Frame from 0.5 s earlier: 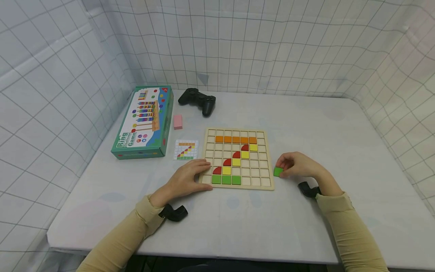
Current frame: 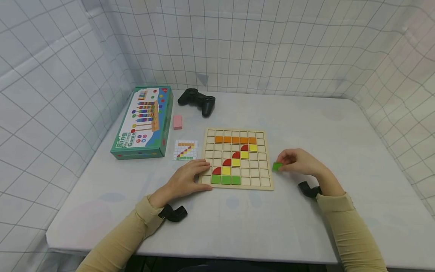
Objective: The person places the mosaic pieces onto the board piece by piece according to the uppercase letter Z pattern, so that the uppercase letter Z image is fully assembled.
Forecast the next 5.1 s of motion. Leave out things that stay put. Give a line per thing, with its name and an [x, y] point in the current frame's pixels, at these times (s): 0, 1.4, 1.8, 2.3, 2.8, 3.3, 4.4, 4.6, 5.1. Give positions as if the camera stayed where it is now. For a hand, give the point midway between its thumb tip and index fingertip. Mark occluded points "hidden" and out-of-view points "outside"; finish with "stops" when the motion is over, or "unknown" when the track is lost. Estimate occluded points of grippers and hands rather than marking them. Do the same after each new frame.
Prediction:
green square mosaic tile: [277, 167] [246, 180] stops
right hand: [271, 167] [241, 177] [249, 171] [277, 168] [305, 177] [309, 185] [309, 195] [308, 194] [306, 192]

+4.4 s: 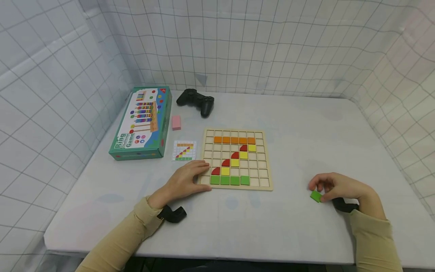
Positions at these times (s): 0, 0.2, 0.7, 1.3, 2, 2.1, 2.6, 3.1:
green square mosaic tile: [316, 196] [316, 196] [314, 192] [294, 190] [256, 181] [256, 181] [255, 181] hidden
right hand: [308, 194] [307, 194] [305, 192] [286, 188] [249, 178] [248, 179] [246, 180] unknown

